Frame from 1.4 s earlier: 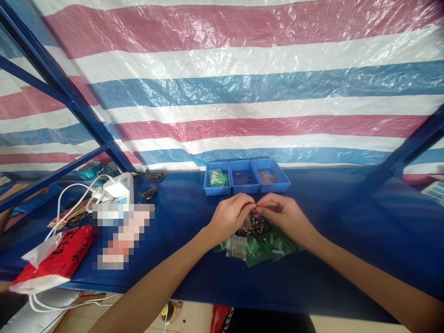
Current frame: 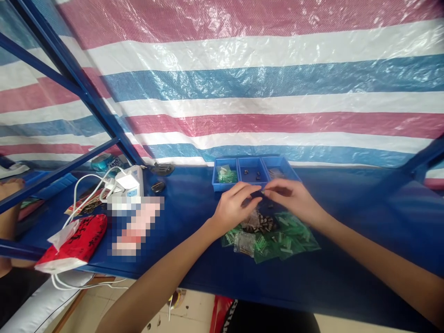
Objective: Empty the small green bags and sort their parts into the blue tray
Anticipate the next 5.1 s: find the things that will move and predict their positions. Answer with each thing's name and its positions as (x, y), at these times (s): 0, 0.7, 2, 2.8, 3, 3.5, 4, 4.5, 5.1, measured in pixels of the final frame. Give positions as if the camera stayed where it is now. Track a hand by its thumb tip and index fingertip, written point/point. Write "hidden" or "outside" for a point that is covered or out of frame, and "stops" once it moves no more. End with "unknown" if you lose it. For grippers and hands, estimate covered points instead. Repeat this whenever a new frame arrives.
small clear bag of parts: hidden hidden (266, 198) (269, 199) (262, 197) (263, 198) (266, 198) (278, 177) (278, 177)
left hand: (260, 199)/(263, 190) (236, 203)/(244, 198) (261, 206)/(264, 202) (263, 205)/(267, 199) (258, 199)/(263, 194) (256, 199)/(261, 194) (262, 205)/(268, 195) (247, 192)/(253, 186) (256, 202)/(257, 198)
right hand: (265, 191)/(265, 194) (266, 213)/(256, 209) (268, 202)/(266, 205) (270, 207)/(264, 203) (272, 203)/(264, 201) (271, 202)/(264, 197) (270, 200)/(268, 204) (288, 176)/(285, 168) (271, 205)/(264, 204)

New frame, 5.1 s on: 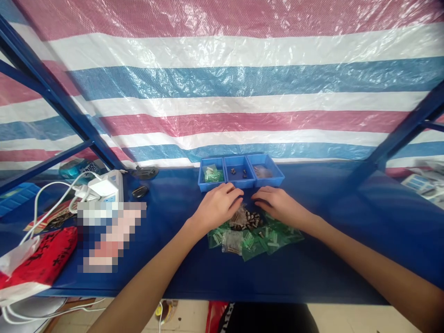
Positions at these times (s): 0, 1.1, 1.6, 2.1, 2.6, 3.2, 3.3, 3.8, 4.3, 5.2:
small black metal part: hidden hidden (249, 206) (249, 205) (249, 200) (248, 200) (248, 200) (251, 198) (249, 196) (246, 177)
left hand: (241, 199)/(243, 196) (244, 205)/(248, 200) (249, 209)/(246, 208) (251, 209)/(246, 209) (251, 206)/(247, 203) (252, 205)/(245, 204) (252, 204)/(248, 202) (248, 200)/(252, 197) (250, 201)/(250, 199) (226, 188)/(226, 189)
right hand: (256, 202)/(250, 202) (254, 208)/(246, 210) (252, 205)/(251, 207) (252, 204)/(249, 207) (251, 201)/(249, 203) (251, 201)/(247, 203) (251, 201)/(248, 204) (250, 202)/(251, 204) (251, 199)/(250, 196) (249, 181)/(244, 179)

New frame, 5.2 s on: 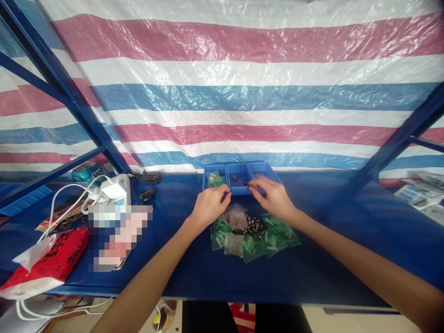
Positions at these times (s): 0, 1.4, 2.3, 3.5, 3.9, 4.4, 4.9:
small green bag of parts: hidden (266, 207) (251, 204) (247, 202) (246, 198) (250, 196) (249, 203)
left hand: (229, 194)/(229, 195) (237, 202)/(239, 201) (252, 220)/(250, 194) (246, 209)/(248, 195) (243, 199)/(245, 189) (245, 204)/(251, 197) (254, 219)/(252, 194)
right hand: (251, 188)/(246, 186) (265, 213)/(263, 206) (251, 204)/(253, 195) (254, 201)/(249, 197) (251, 199)/(258, 210) (253, 200)/(250, 204) (253, 197)/(253, 196)

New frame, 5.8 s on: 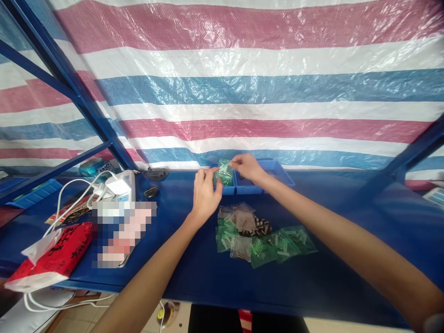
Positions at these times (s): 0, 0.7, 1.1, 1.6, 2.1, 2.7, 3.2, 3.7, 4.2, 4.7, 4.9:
small clear bag of parts: hidden hidden hidden (248, 203) (253, 205) (253, 200) (258, 202) (250, 201) (253, 198) (270, 179) (270, 179)
left hand: (216, 180)/(217, 169) (235, 192)/(243, 182) (245, 213)/(248, 189) (244, 200)/(251, 186) (250, 202)/(254, 188) (251, 204)/(254, 200) (254, 208)/(259, 202) (246, 200)/(247, 200) (249, 204)/(253, 196) (241, 201)/(243, 198) (242, 202)/(244, 201)
right hand: (227, 164)/(231, 169) (257, 208)/(251, 200) (257, 209)/(250, 210) (256, 206)/(249, 201) (256, 203)/(255, 209) (258, 199)/(254, 196) (260, 197)/(262, 205) (256, 202)/(250, 199) (258, 202)/(256, 207) (280, 180)/(278, 177) (262, 204)/(258, 204)

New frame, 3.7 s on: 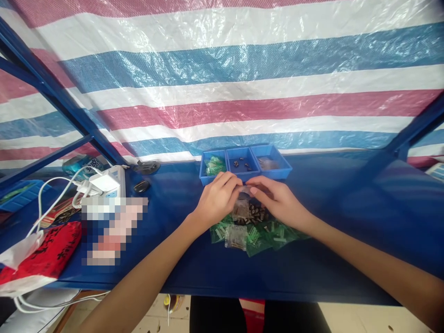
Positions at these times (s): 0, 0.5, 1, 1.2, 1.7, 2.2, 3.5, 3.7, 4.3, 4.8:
small clear bag of parts: (244, 190) (247, 185) (267, 165) stops
left hand: (241, 188)/(242, 189) (244, 192)/(248, 184) (235, 190)/(238, 187) (237, 191)/(239, 190) (247, 207)/(245, 202) (244, 198)/(238, 198) (248, 198)/(245, 194) stops
right hand: (251, 190)/(245, 187) (253, 190)/(251, 195) (277, 165)/(275, 162) (258, 192)/(254, 192) (254, 203)/(254, 209) (255, 206)/(255, 210) (253, 195)/(248, 195) (251, 196)/(248, 197) stops

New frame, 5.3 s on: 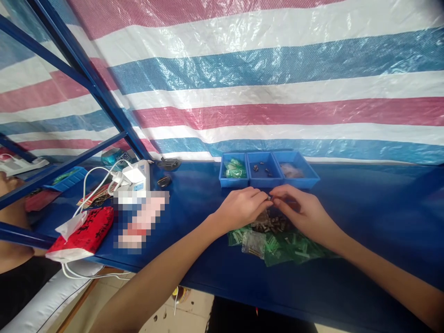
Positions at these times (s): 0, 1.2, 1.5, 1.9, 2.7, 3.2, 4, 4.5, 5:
small black metal part: (270, 197) (270, 199) (272, 197) (272, 199) (274, 197) (268, 167) hidden hidden hidden
small green bag of parts: (236, 237) (236, 237) (236, 237) (236, 237) (236, 237) (236, 237) (236, 237) (236, 237) (250, 227)
left hand: (272, 204)/(265, 204) (271, 203)/(271, 201) (272, 202)/(270, 199) (275, 205)/(270, 202) (271, 201)/(275, 197) (259, 191)/(265, 188) (250, 189)/(255, 187) (245, 216)/(249, 201) (241, 233)/(238, 220)
right hand: (275, 200)/(269, 197) (274, 200)/(270, 205) (277, 198)/(271, 205) (275, 199)/(272, 209) (274, 195)/(272, 205) (272, 169)/(269, 168) (272, 213)/(263, 211) (271, 218)/(259, 212) (268, 249)/(256, 233)

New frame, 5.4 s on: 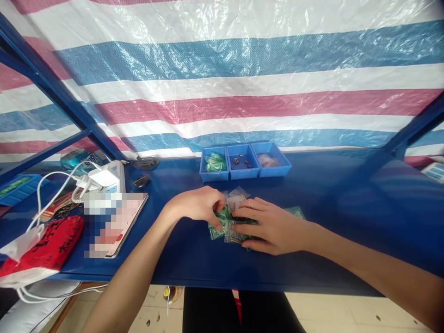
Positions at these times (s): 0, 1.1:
small green bag of parts: (223, 217) (253, 181)
left hand: (222, 229)/(215, 213) (248, 196)/(252, 175)
right hand: (245, 246)/(234, 233) (253, 187)/(251, 194)

